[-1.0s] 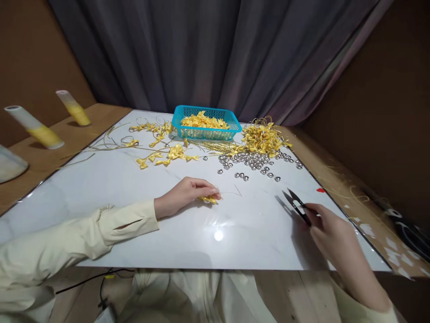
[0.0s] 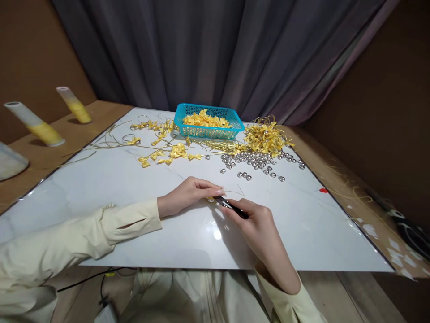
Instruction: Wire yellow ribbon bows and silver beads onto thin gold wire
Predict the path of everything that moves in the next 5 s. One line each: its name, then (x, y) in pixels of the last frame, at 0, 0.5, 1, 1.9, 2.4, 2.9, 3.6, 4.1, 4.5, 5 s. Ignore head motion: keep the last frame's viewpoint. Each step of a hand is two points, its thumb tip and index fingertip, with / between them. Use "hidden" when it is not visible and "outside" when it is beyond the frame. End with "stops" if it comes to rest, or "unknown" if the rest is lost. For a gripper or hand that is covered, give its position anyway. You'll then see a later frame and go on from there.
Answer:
yellow ribbon bow with gold loop: (210, 199) (210, 198) (209, 198) (208, 202) (207, 206) (209, 208) (199, 182) (196, 190) (193, 188) (190, 181)
black thread snips: (232, 207) (232, 207) (230, 206) (231, 205) (262, 203) (265, 205) hidden hidden hidden hidden
left hand: (223, 193)/(228, 193) (223, 192)/(227, 191) (222, 191)/(226, 191) (219, 186)/(224, 188) (197, 206)/(201, 191) (201, 207)/(206, 210) (201, 189)/(205, 188) (194, 186)/(200, 192) (196, 182)/(197, 191) (193, 174)/(193, 179)
right hand: (226, 207)/(220, 205) (227, 206)/(221, 206) (225, 206)/(219, 204) (226, 205)/(222, 204) (257, 206)/(258, 195) (221, 214)/(211, 204) (207, 179)/(209, 187) (213, 185)/(215, 194) (215, 182)/(218, 196) (215, 181)/(212, 189)

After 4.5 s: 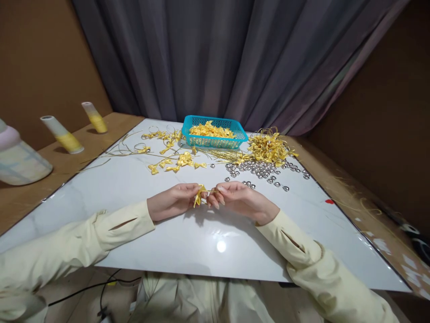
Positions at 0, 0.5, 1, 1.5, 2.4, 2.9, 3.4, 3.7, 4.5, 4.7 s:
yellow ribbon bow with gold loop: (200, 195) (197, 188) (199, 188) (205, 197) (211, 212) (209, 210) (206, 210) (206, 210) (207, 215) (221, 188)
left hand: (202, 189)/(203, 198) (200, 182)/(200, 186) (201, 182)/(205, 189) (208, 199)/(215, 203) (209, 204)/(210, 203) (207, 207)/(208, 205) (205, 207)/(205, 202) (204, 210)/(206, 202) (195, 222)/(214, 214) (191, 208)/(214, 191)
right hand: (221, 190)/(224, 203) (221, 189)/(218, 197) (214, 193)/(208, 188) (214, 189)/(210, 191) (217, 195)/(216, 201) (220, 195)/(221, 201) (224, 196)/(227, 204) (226, 197)/(227, 204) (222, 192)/(215, 190) (240, 171)/(233, 166)

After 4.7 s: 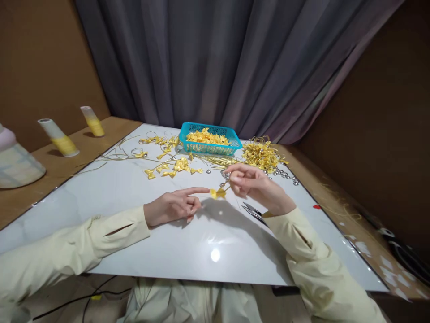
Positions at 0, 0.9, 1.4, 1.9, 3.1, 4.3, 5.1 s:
thin needle with thread: hidden (239, 204) hidden hidden (244, 192) hidden (216, 218)
left hand: (188, 211)/(211, 195) (184, 203)/(195, 203) unknown
right hand: (235, 177)/(229, 172) (242, 153)/(241, 156) (238, 156)/(233, 161) (248, 209)/(245, 202) (248, 188)/(249, 188) (245, 198)/(244, 204) (242, 198)/(235, 196)

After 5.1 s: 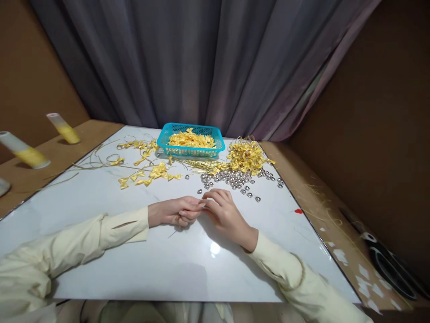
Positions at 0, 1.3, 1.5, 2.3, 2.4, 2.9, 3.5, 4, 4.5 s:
thin needle with thread: (173, 232) hidden hidden hidden hidden (208, 203) (207, 202) (207, 199) hidden
left hand: (204, 208)/(201, 211) (210, 211)/(213, 212) (211, 215)/(209, 217) (209, 204)/(206, 210) (209, 204)/(206, 210) (206, 202)/(207, 207) (206, 203)/(206, 211) (207, 201)/(205, 210) (204, 206)/(207, 199)
right hand: (207, 208)/(201, 206) (217, 208)/(216, 216) (217, 212)/(215, 217) (206, 210)/(207, 216) (205, 210)/(208, 218) (212, 205)/(209, 208) (212, 206)/(207, 209) stops

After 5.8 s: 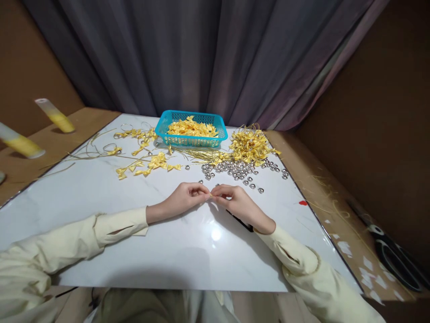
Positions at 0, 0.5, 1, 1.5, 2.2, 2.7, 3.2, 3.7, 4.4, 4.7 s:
left hand: (210, 197)/(209, 199) (213, 200)/(214, 204) (213, 195)/(213, 202) (210, 199)/(218, 199) (206, 196)/(214, 193) (205, 195)/(203, 189) (203, 193)/(200, 185) (199, 185)/(193, 179) (199, 183)/(195, 179) (216, 197)/(218, 192)
right hand: (214, 198)/(209, 202) (214, 199)/(210, 203) (216, 198)/(219, 202) (212, 202)/(213, 197) (221, 196)/(213, 192) (213, 203)/(212, 195) (217, 197)/(208, 200) (219, 198)/(213, 203) (219, 202)/(220, 210) (222, 204)/(223, 213)

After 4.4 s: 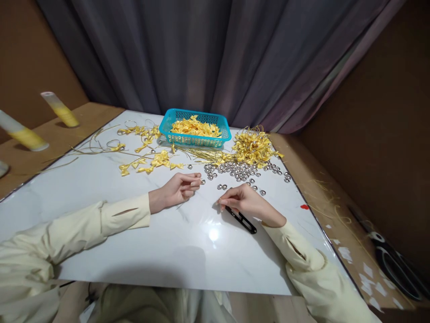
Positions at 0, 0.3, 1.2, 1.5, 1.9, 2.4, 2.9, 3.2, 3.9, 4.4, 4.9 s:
thin needle with thread: (216, 204) (220, 204) (220, 209) (219, 205) (218, 199) (217, 191) (217, 193) (217, 194) (216, 196) (217, 195) (217, 192)
left hand: (200, 181)/(197, 178) (217, 196)/(219, 191) (217, 209)/(209, 219) (218, 210)/(209, 220) (220, 192)/(213, 202) (217, 189)/(215, 203) (218, 202)/(219, 205) (218, 197)/(216, 203) (217, 194)/(216, 200) stops
right hand: (220, 201)/(221, 209) (222, 203)/(224, 212) (227, 210)/(224, 218) (218, 214)/(219, 214) (219, 200)/(223, 207) (219, 193)/(221, 201) (218, 196)/(223, 204) (217, 195)/(217, 202) (218, 198)/(222, 206) (220, 198)/(213, 203) (222, 195)/(215, 198)

